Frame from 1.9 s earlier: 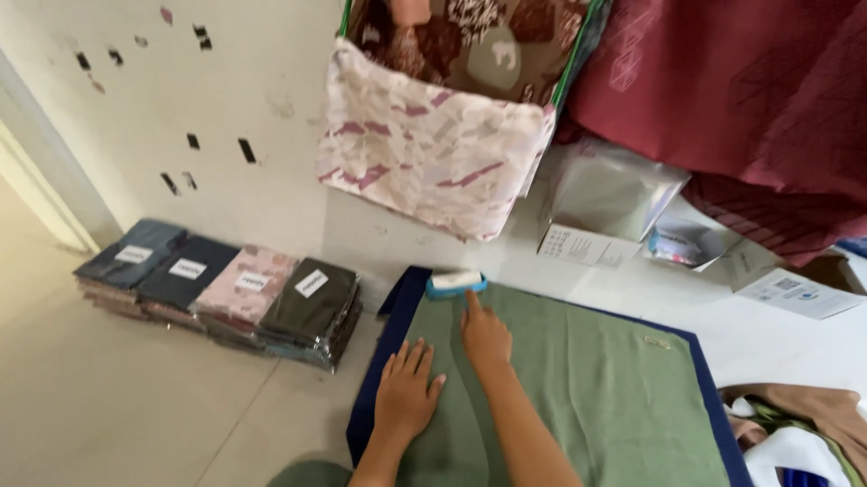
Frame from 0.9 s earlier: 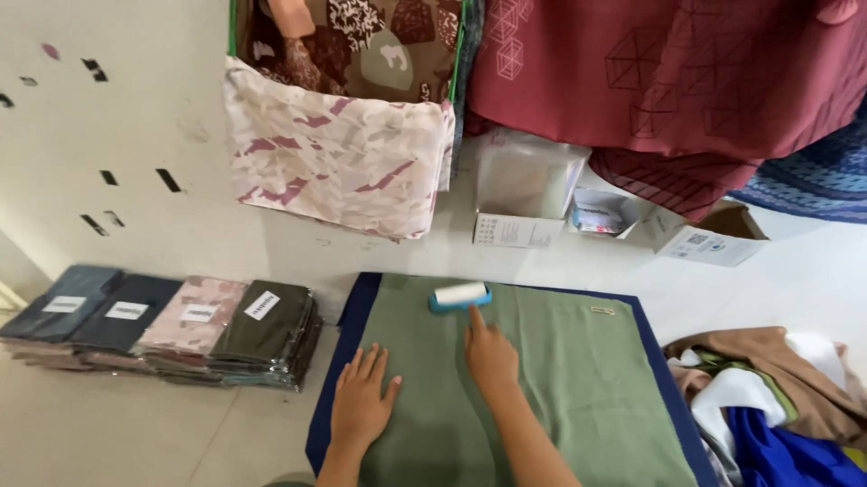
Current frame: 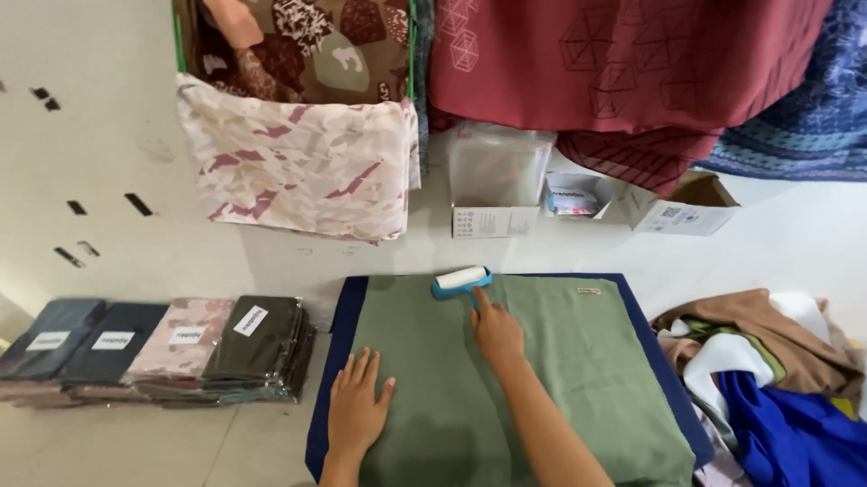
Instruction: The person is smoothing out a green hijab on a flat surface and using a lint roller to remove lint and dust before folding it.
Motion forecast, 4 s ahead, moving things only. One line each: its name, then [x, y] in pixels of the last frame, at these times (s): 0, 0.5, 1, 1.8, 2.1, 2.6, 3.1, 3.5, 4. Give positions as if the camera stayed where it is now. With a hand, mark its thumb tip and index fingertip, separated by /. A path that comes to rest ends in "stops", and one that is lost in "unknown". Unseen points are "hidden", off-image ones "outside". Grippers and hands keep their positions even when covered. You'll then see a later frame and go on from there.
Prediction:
blue-handled lint roller: [465, 284] [566, 446] [511, 289] [589, 352] [565, 290] [654, 446] [602, 284] [658, 393] [466, 402]
right hand: [476, 317]/[481, 291] outside/[599, 465] [524, 320]/[529, 296] [605, 395]/[614, 366] [577, 320]/[584, 299] outside/[688, 467] [610, 314]/[621, 293] [680, 451]/[690, 412] [524, 430]/[503, 398]

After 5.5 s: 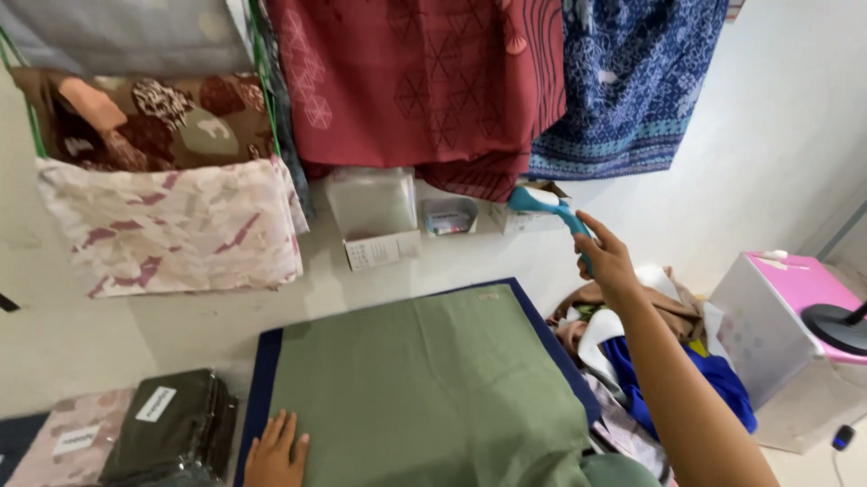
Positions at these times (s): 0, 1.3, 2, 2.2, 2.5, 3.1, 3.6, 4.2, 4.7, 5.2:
left hand: [305, 439]/[293, 418] [277, 485]/outside outside outside outside [241, 308]/[241, 314] [288, 336]/[281, 341] [250, 377]/[232, 374] [256, 477]/outside outside
right hand: [580, 236]/[579, 215] [570, 420]/[576, 436] [569, 448]/[571, 455] [578, 445]/[576, 451] [603, 414]/[595, 419] [551, 251]/[550, 254] [515, 289]/[520, 294] [551, 325]/[557, 323] [574, 406]/[579, 415] [560, 423]/[571, 416]

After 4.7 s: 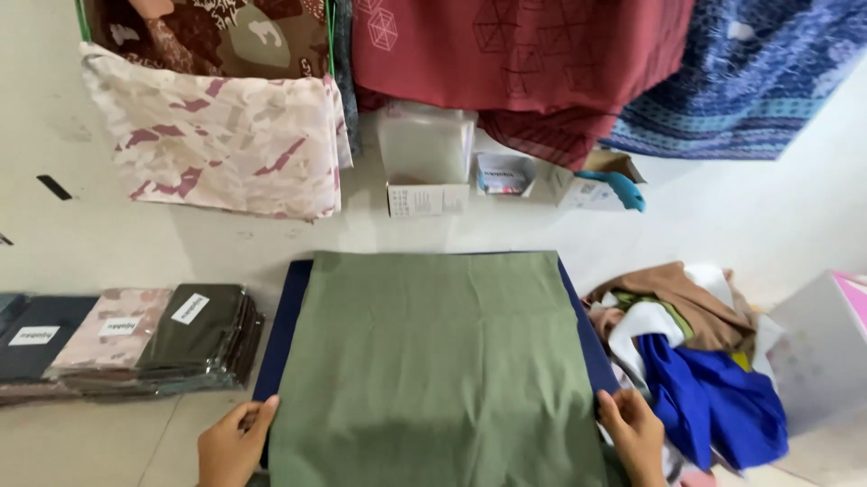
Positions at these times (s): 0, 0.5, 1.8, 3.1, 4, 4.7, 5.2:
blue-handled lint roller: [618, 185] [618, 185] [618, 185] [618, 185] [653, 161] [348, 344] [369, 357]
left hand: [273, 406]/[263, 421] [287, 421]/[267, 454] [271, 412]/[274, 410] [276, 428]/[270, 432] [285, 374]/[283, 372] [298, 370]/[289, 358] [295, 373]/[286, 360]
right hand: [603, 399]/[606, 408] [584, 412]/[597, 408] [611, 401]/[610, 389] [618, 423]/[612, 409] [649, 218]/[678, 194] [371, 369]/[369, 344] [395, 393]/[393, 363]

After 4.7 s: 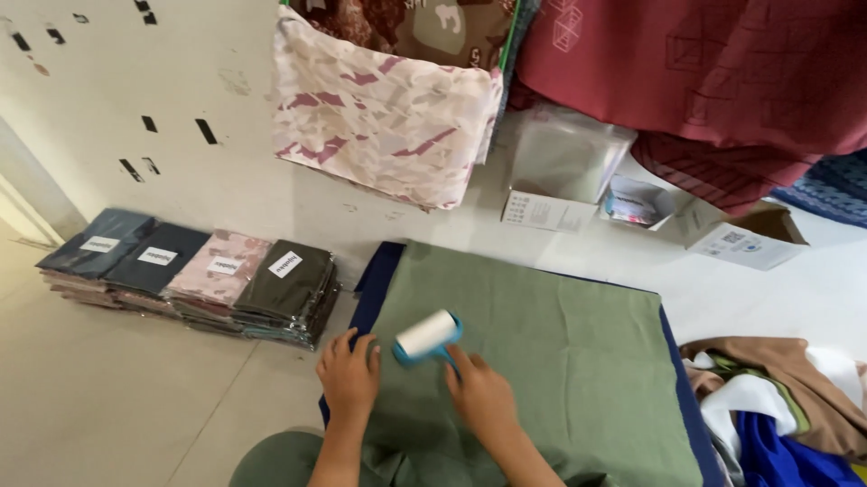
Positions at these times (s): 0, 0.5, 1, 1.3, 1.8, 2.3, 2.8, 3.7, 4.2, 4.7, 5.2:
blue-handled lint roller: [431, 341] [443, 357] [471, 327] [450, 275] [535, 441] [499, 279] [577, 448] [611, 471] [587, 329] [616, 416] [629, 329]
left hand: [377, 353]/[371, 339] [373, 356]/[367, 341] [417, 353]/[405, 329] [414, 354]/[403, 329] [414, 355]/[404, 329] [415, 351]/[404, 327] [414, 357]/[402, 329] stops
right hand: [450, 371]/[453, 346] [464, 400]/[467, 369] [481, 361]/[488, 338] [455, 306]/[464, 286] [551, 482]/[561, 454] [504, 310]/[514, 290] outside/[600, 467] outside [588, 360]/[603, 340] [620, 472]/[637, 441] [631, 364]/[645, 345]

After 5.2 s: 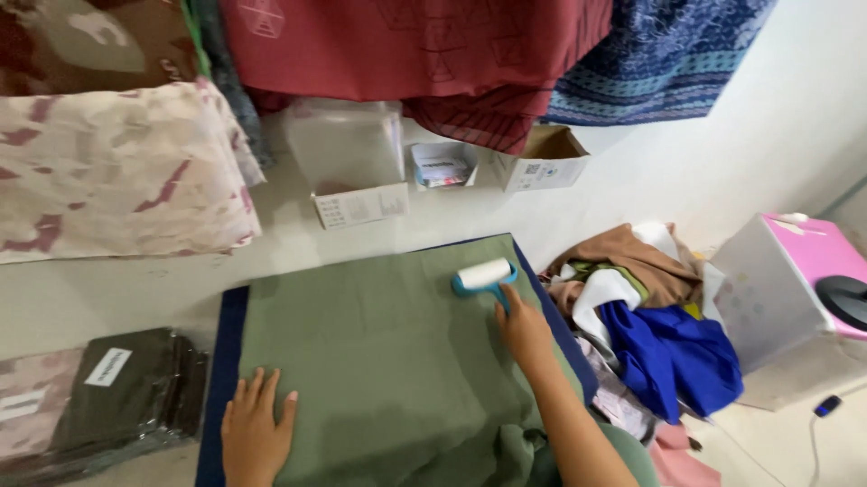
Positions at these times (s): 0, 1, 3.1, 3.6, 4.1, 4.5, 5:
blue-handled lint roller: [488, 280] [517, 285] [561, 144] stops
left hand: [294, 400]/[272, 376] [293, 400]/[273, 375] [257, 435]/[250, 429] [252, 426]/[252, 425] [245, 442]/[240, 450] [260, 455]/[234, 483] [257, 463]/[241, 482]
right hand: [500, 310]/[506, 288] [530, 314]/[537, 293] unknown

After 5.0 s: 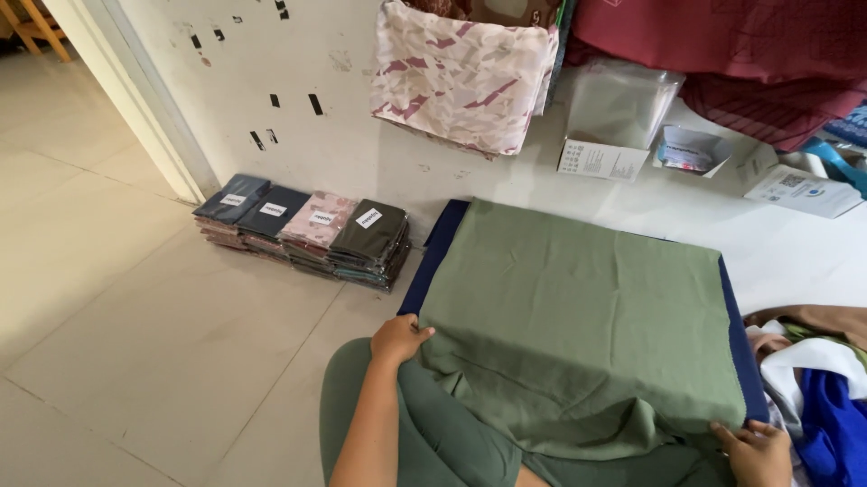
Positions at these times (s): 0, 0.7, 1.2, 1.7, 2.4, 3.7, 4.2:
left hand: [430, 331]/[416, 338] [424, 322]/[416, 330] [428, 323]/[418, 333] [418, 324]/[404, 330] [415, 233]/[411, 234] [448, 215]/[440, 202] [422, 281]/[415, 269]
right hand: [714, 425]/[746, 434] [756, 434]/[776, 421] [729, 436]/[780, 419] [721, 468]/[710, 451] [833, 338]/[826, 318] [720, 293]/[736, 290] [765, 377]/[771, 389]

